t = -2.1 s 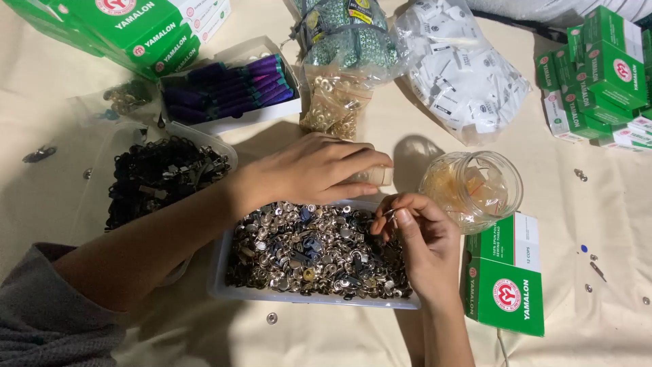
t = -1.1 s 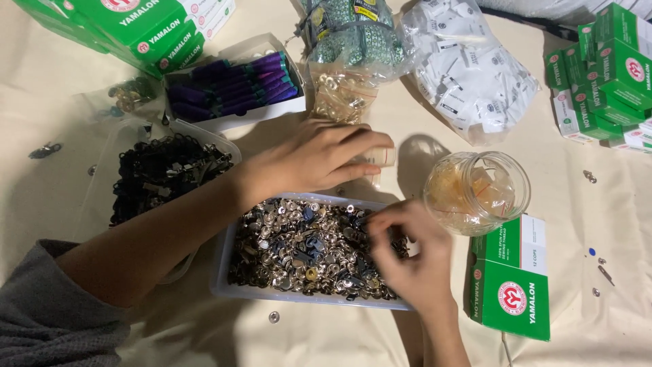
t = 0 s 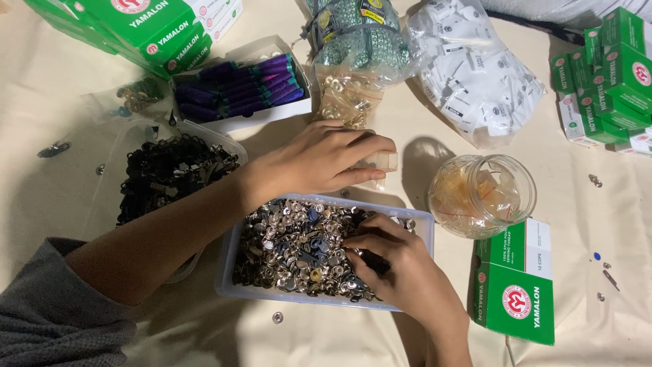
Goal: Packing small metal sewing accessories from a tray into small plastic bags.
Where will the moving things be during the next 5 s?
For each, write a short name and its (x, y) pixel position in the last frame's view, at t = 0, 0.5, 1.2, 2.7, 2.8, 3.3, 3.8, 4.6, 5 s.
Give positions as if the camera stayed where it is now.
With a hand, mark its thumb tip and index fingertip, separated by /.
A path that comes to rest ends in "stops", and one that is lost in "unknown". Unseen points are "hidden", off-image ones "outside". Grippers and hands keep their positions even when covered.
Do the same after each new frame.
small clear zip bag: (379, 162) (379, 164) (378, 163) (381, 194) (381, 194) (374, 195) (379, 131) (377, 181) (372, 191)
left hand: (382, 173)/(389, 148) (381, 175)/(391, 151) (382, 179)/(390, 149) (385, 214)/(400, 178) (384, 213)/(397, 179) (378, 214)/(387, 195) (370, 153)/(361, 158) (357, 183)/(379, 166) (373, 216)/(383, 177)
right hand: (349, 255)/(342, 245) (358, 239)/(361, 241) (351, 256)/(351, 254) (423, 214)/(419, 205) (417, 211)/(414, 208) (401, 209)/(396, 208) (356, 246)/(356, 238) (405, 209)/(409, 203) (397, 208)/(394, 189)

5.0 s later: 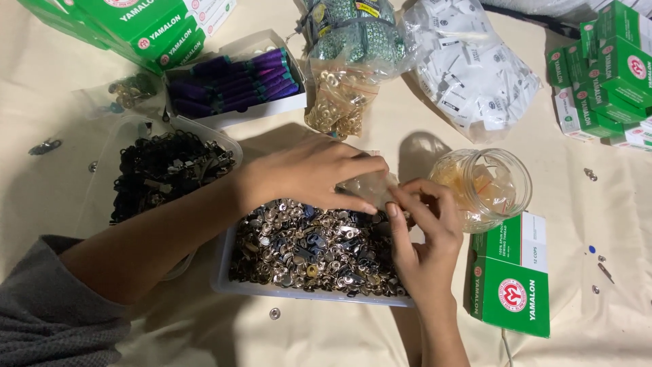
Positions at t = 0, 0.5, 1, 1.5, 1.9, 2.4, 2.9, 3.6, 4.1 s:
small clear zip bag: (370, 188) (371, 168) stops
left hand: (370, 212)/(380, 173) (370, 190)/(363, 161) (370, 191)/(366, 160) stops
right hand: (395, 204)/(391, 184) (326, 261)/(335, 255) (336, 258)/(331, 253) (336, 249)/(336, 245) (317, 271)/(296, 264) (305, 265)/(297, 251) (305, 263)/(299, 259) (297, 277)/(300, 272) (351, 237)/(348, 227)

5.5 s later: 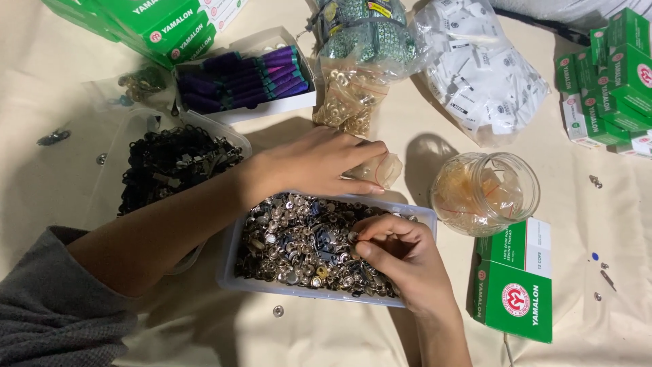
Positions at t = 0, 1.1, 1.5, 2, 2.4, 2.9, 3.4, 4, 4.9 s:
small clear zip bag: (378, 170) (379, 171) (380, 171) (381, 172) (379, 171) (380, 171) (380, 170) (383, 169) (386, 196)
left hand: (378, 192)/(377, 161) (379, 194)/(375, 164) (379, 194)/(371, 165) (380, 195)/(370, 167) (380, 194)/(372, 166) (379, 193)/(376, 165) (378, 192)/(371, 167) (373, 186)/(380, 162) (382, 205)/(388, 179)
right hand: (357, 245)/(361, 243) (356, 236)/(335, 218) (338, 246)/(332, 231) (327, 250)/(338, 245) (342, 237)/(343, 242) (336, 242)/(329, 224) (328, 262)/(323, 248) (332, 245)/(328, 238) (425, 211)/(429, 151)

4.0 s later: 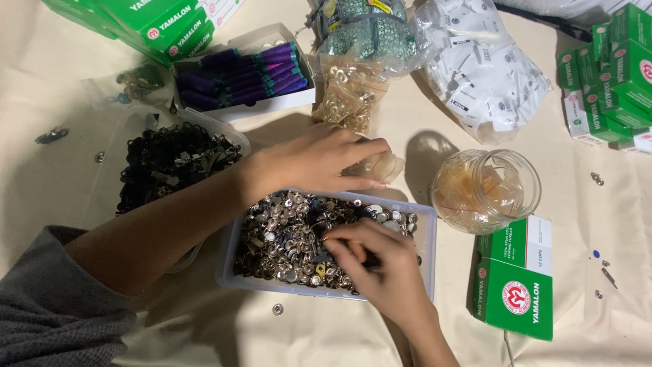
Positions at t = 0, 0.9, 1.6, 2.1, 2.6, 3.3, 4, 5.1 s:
small clear zip bag: (380, 167) (383, 194) (391, 198) (381, 140) (378, 149) (379, 157) stops
left hand: (371, 184)/(377, 160) (380, 203)/(386, 177) (387, 211)/(391, 179) (376, 161)/(382, 137) (376, 156)/(374, 146) (366, 165)/(381, 141) (366, 166)/(381, 144) (374, 172)/(379, 146)
right hand: (329, 243)/(325, 237) (421, 209)/(426, 149) (436, 251)/(445, 163) (296, 266)/(297, 239) (300, 269)/(297, 263) (319, 249)/(317, 240) (301, 268)/(295, 257) (301, 285)/(296, 266)

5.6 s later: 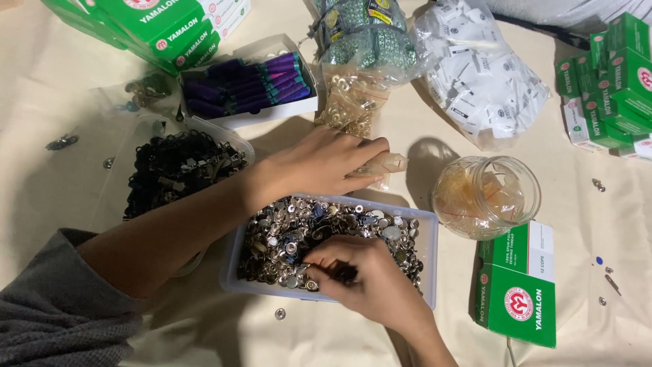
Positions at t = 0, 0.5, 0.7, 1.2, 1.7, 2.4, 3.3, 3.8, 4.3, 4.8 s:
small clear zip bag: (382, 164) (382, 165) (384, 171) (388, 196) (387, 187) (384, 164) (384, 166) (380, 188) (375, 192) (379, 151)
small silver snap fastener: hidden (359, 236) (395, 220) (413, 206) hidden hidden hidden hidden hidden hidden
left hand: (375, 176)/(383, 150) (379, 179)/(382, 151) (388, 199)/(382, 161) (389, 222)/(411, 175) (391, 210)/(399, 173) (379, 175)/(379, 156) (379, 181)/(382, 154) (378, 208)/(396, 168) (382, 226)/(384, 179) (391, 168)/(387, 132)
right hand: (307, 275)/(304, 264) (360, 244)/(355, 232) (394, 226)/(397, 215) (415, 209)/(415, 202) (419, 208)/(420, 197) (325, 263)/(321, 262) (362, 225)/(353, 219) (406, 201)/(410, 190) (401, 203)/(400, 195) (310, 262)/(309, 249)

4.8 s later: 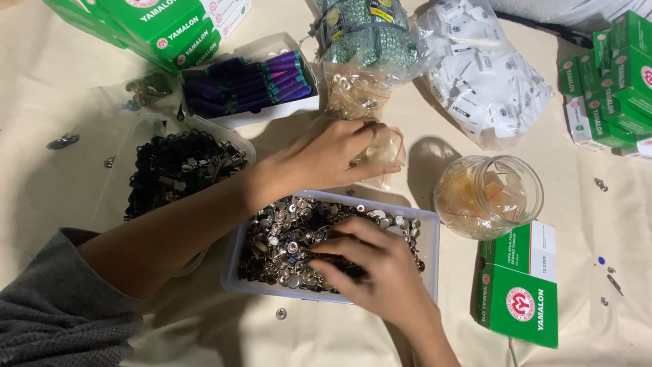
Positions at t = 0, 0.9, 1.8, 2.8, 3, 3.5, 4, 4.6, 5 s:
small clear zip bag: (382, 151) (385, 163) (387, 166) (384, 166) (385, 167) (386, 165) (367, 205) (375, 213) (364, 197)
left hand: (394, 169)/(390, 132) (391, 182)/(394, 148) (387, 184)/(387, 159) (388, 190)/(378, 160) (389, 191)/(384, 153) (392, 182)/(380, 153) (384, 230)/(380, 195) (383, 240)/(398, 197) (374, 220)/(377, 192)
right hand: (312, 262)/(312, 250) (405, 213)/(397, 209) (321, 260)/(322, 255) (312, 271)/(298, 269) (297, 288)/(287, 270) (303, 267)/(300, 263) (423, 217)/(436, 208) (396, 223)/(388, 216) (392, 233)/(393, 245)

